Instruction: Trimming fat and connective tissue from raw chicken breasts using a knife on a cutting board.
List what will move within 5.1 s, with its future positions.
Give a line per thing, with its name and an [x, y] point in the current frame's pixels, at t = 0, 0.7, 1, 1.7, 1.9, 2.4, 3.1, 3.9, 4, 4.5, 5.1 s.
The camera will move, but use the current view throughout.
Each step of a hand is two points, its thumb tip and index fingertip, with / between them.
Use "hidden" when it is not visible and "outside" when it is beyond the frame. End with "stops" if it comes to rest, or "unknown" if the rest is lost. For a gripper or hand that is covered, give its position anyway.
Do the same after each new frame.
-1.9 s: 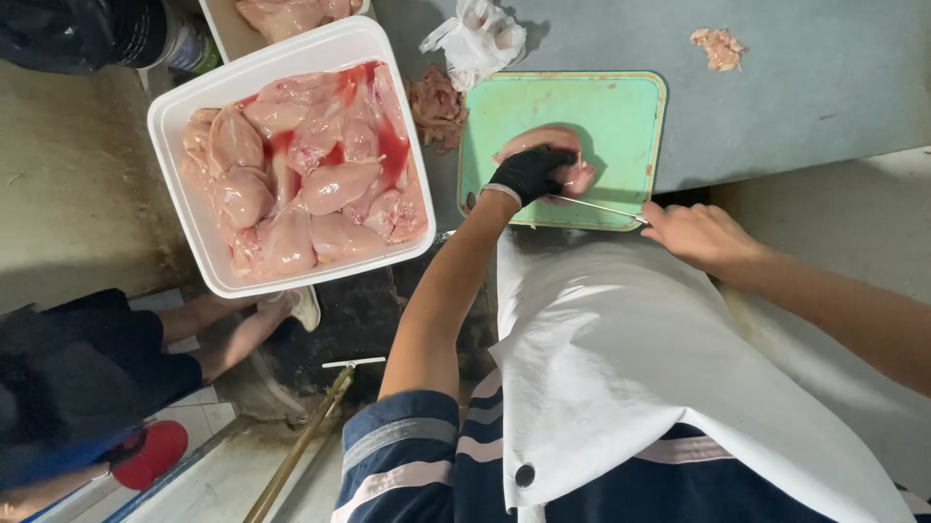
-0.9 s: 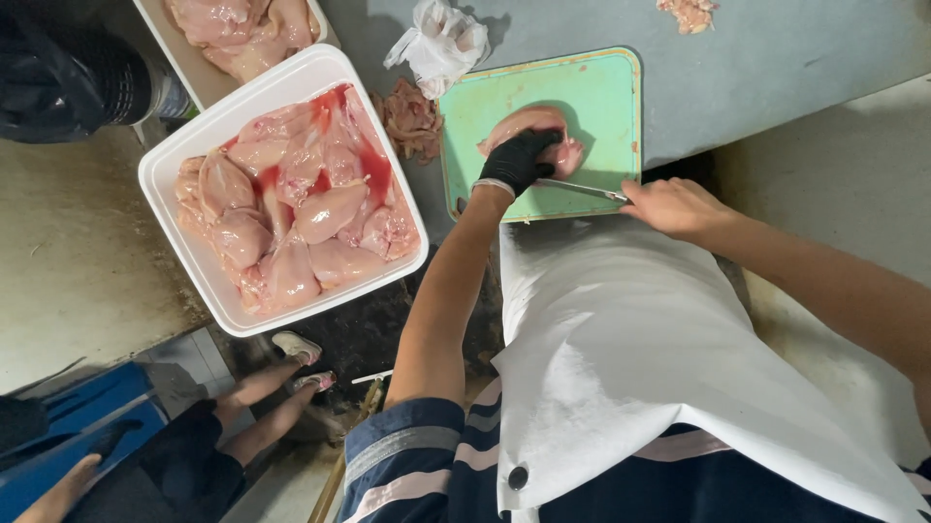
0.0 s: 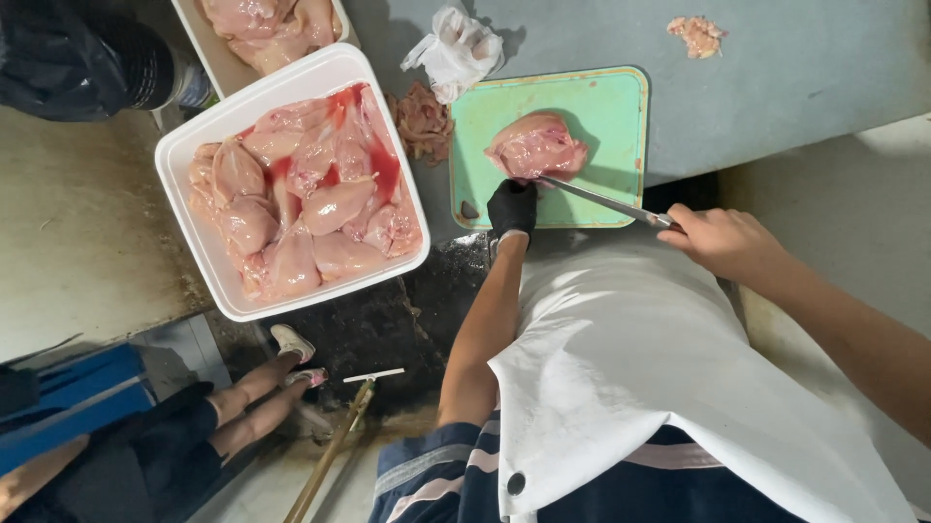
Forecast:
chef's knife: [611, 205] [567, 194] [569, 200] [602, 215] [618, 221] [644, 222] [601, 152] [545, 154] [537, 152] [552, 181] [662, 178]
raw chicken breast: [537, 148] [537, 148] [537, 148] [537, 148] [537, 148] [551, 165] [564, 169] [569, 150] [568, 146] [571, 148] [559, 166]
small chicken tenderloin strip: hidden hidden hidden hidden hidden hidden hidden [544, 138] [539, 128] [523, 124] [476, 144]
dark red chicken scrap: hidden hidden hidden [514, 188] [605, 72] [688, 52] stops
left hand: [529, 183]/[532, 194] [531, 195]/[524, 197] [527, 194]/[523, 197] [515, 192]/[510, 186] [602, 72]/[601, 77] [547, 163]/[550, 122] [555, 148]/[552, 141] [548, 143]/[545, 135] [546, 134]/[542, 125] [532, 114]/[533, 104] [547, 160]/[560, 127]
right hand: [664, 236]/[696, 236] [613, 217]/[628, 211] [613, 222]/[626, 217] [655, 245]/[656, 225] [656, 249]/[677, 241] [687, 248]/[710, 255] [635, 179]/[649, 202] [572, 168]/[589, 186] [572, 168]/[588, 186] [571, 193]/[605, 208] [701, 219]/[718, 240]

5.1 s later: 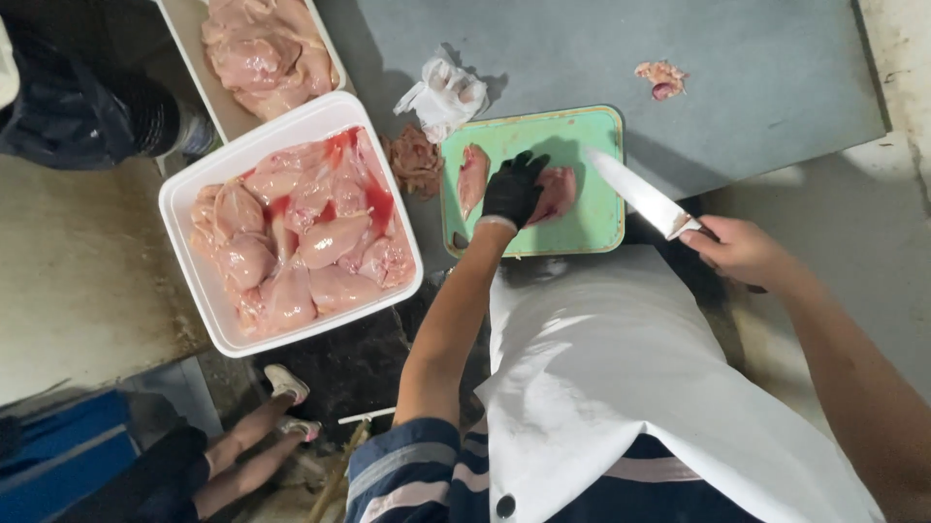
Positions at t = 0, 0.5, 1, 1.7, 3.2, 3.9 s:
chef's knife: [646, 198] [602, 216] [561, 201] [542, 217] [614, 219] [597, 204]
raw chicken breast: [550, 193] [540, 198] [532, 207] [519, 198] [547, 205] [545, 211]
left hand: [538, 189]/[549, 158] [537, 175]/[535, 164] [526, 186]/[524, 176] [431, 137]/[429, 122] [547, 180]/[545, 176] [545, 182]/[540, 179]
right hand: [686, 235]/[704, 254] [640, 243]/[651, 265] [599, 228]/[602, 243] [592, 240]/[613, 257] [646, 252]/[668, 275] [623, 236]/[638, 258]

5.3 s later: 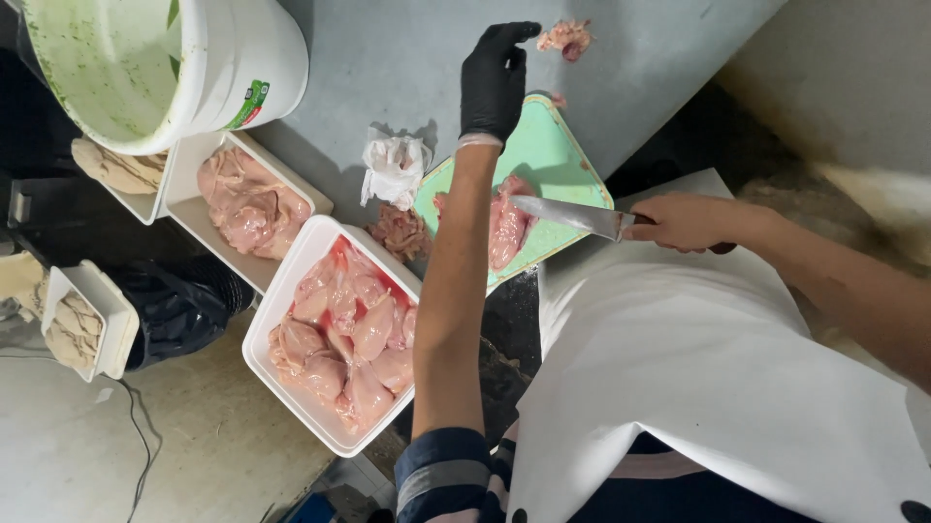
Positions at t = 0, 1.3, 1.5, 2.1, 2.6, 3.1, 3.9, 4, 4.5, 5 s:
chef's knife: [579, 218] [605, 134] [600, 165] [529, 210] [527, 216] [542, 228] [555, 240] [563, 251] [532, 235] [535, 240]
raw chicken breast: [506, 224] [515, 142] [514, 153] stops
small chicken tenderloin strip: [441, 203] [441, 203] [452, 210] [477, 222] [476, 211] [485, 209] [498, 229] stops
left hand: [512, 59]/[538, 29] [501, 161]/[492, 163] [473, 218]/[453, 213] [499, 237]/[471, 226] [503, 208]/[465, 202] [510, 210]/[469, 202] [495, 230]/[480, 209] [490, 227]/[480, 217] [494, 230]/[484, 225] [493, 227]/[483, 224]
right hand: [623, 232]/[659, 237] [672, 151]/[701, 156] [665, 174]/[689, 172] [574, 223]/[594, 222] [564, 237]/[575, 231] [573, 244]/[591, 245] [601, 255]/[621, 248] [611, 259]/[638, 257] [575, 251]/[598, 252] [577, 261]/[600, 259]

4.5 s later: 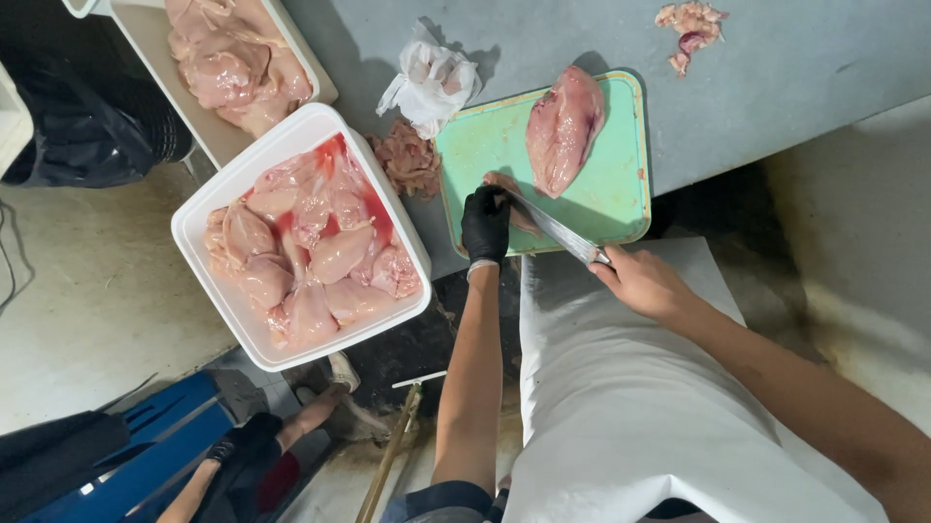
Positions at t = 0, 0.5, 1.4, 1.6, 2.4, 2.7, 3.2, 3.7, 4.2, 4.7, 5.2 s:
chef's knife: [557, 230] [556, 235] [607, 232] [604, 240] [695, 171] [718, 154] [686, 165] [640, 105] [659, 195] [632, 167] [636, 196]
raw chicken breast: [564, 131] [564, 131] [564, 131] [564, 131] [576, 120] [603, 128] [604, 150] [619, 145] [634, 144] [636, 147] [640, 150]
small chicken tenderloin strip: [512, 200] [514, 200] [517, 199] [482, 205] hidden hidden hidden hidden hidden hidden hidden
left hand: [507, 200]/[499, 191] [507, 196]/[499, 189] [514, 188]/[503, 177] [475, 199]/[468, 191] [586, 123]/[575, 74] [619, 135]/[625, 95] [608, 168]/[626, 128] [638, 164]/[642, 120] [639, 164]/[649, 124] [641, 169]/[648, 125] [649, 179]/[657, 131]
right hand: [596, 265]/[617, 274] [592, 275]/[614, 280] [644, 288]/[675, 292] [650, 293]/[679, 302] [741, 242]/[752, 263] [763, 214]/[777, 238] [735, 201]/[739, 232] [663, 159]/[671, 180] [683, 224]/[706, 250] [648, 200]/[661, 218] [658, 226]/[679, 245]

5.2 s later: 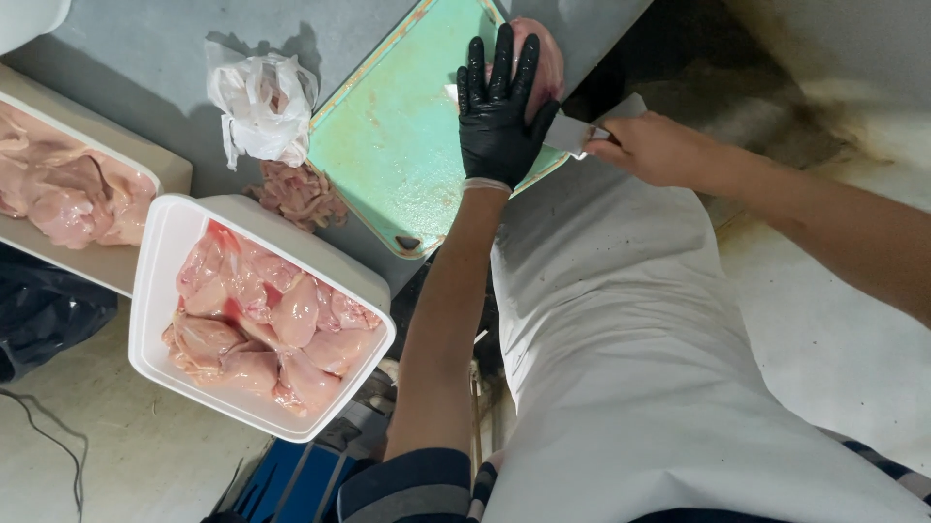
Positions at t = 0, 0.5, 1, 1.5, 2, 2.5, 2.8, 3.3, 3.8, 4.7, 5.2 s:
chef's knife: [550, 126] [548, 153] [544, 240] [561, 156] [598, 104] [609, 63] [582, 70] [540, 30] [582, 94] [537, 99] [575, 126]
raw chicken breast: [531, 70] [535, 75] [532, 87] [529, 103] [529, 103] [536, 69] [514, 85] [521, 87] [522, 82] [526, 74] [526, 75]
thin chicken cutlet: hidden hidden hidden [387, 134] [37, 228] [81, 210] stops
left hand: [556, 98]/[533, 43] [568, 97]/[539, 43] [509, 76]/[492, 36] [368, 156]/[362, 147] [88, 220]/outside [571, 92]/[552, 34] [537, 108]/[522, 62] [548, 114]/[530, 62] [554, 110]/[541, 61] [553, 99]/[537, 49] [569, 105]/[547, 50]
right hand: [588, 149]/[622, 156] [579, 174]/[603, 188] [605, 252]/[629, 249] [618, 184]/[656, 202] [655, 154]/[683, 178] [666, 112]/[693, 133] [646, 115]/[675, 134] [587, 75]/[611, 101] [623, 125]/[643, 140] [578, 125]/[601, 131] [617, 146]/[641, 149]

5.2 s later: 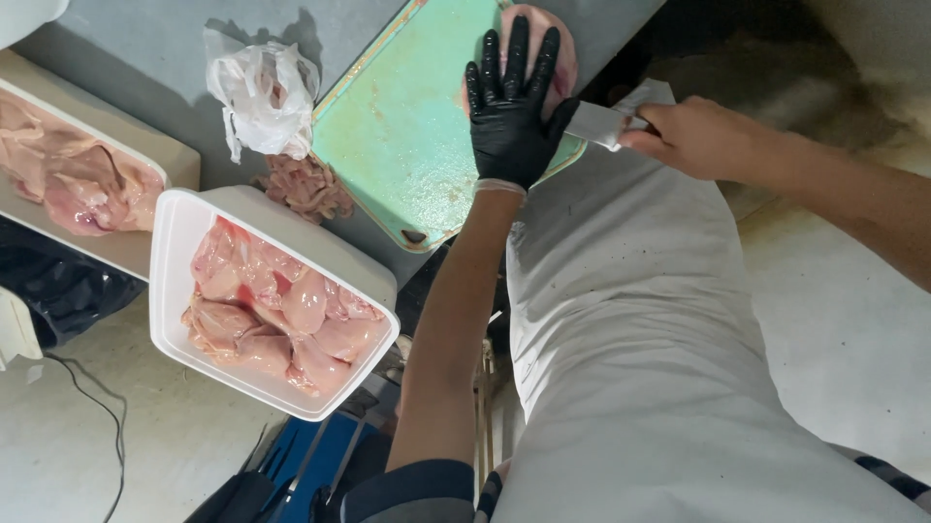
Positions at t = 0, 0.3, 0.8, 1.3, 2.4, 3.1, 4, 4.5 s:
chef's knife: [582, 119] [531, 108] [570, 130] [586, 162] [555, 130] [536, 145] [491, 110] [416, 348]
raw chicken breast: [531, 61] [537, 62] [544, 65] [534, 75] stops
thin chicken cutlet: hidden hidden hidden hidden [418, 100] outside [73, 254] [73, 254]
left hand: [577, 95]/[553, 36] [579, 103]/[553, 36] [595, 104]/[562, 31] [590, 108]/[551, 44] [388, 111]/[384, 93] outside [335, 341]/[312, 347] [327, 349]/[326, 353]
right hand: [626, 142]/[653, 145] [581, 141]/[612, 150] [613, 160]/[642, 155] [618, 186]/[643, 197] [618, 179]/[649, 206] [599, 184]/[617, 199] [552, 93]/[547, 48] [385, 342]/[396, 336]

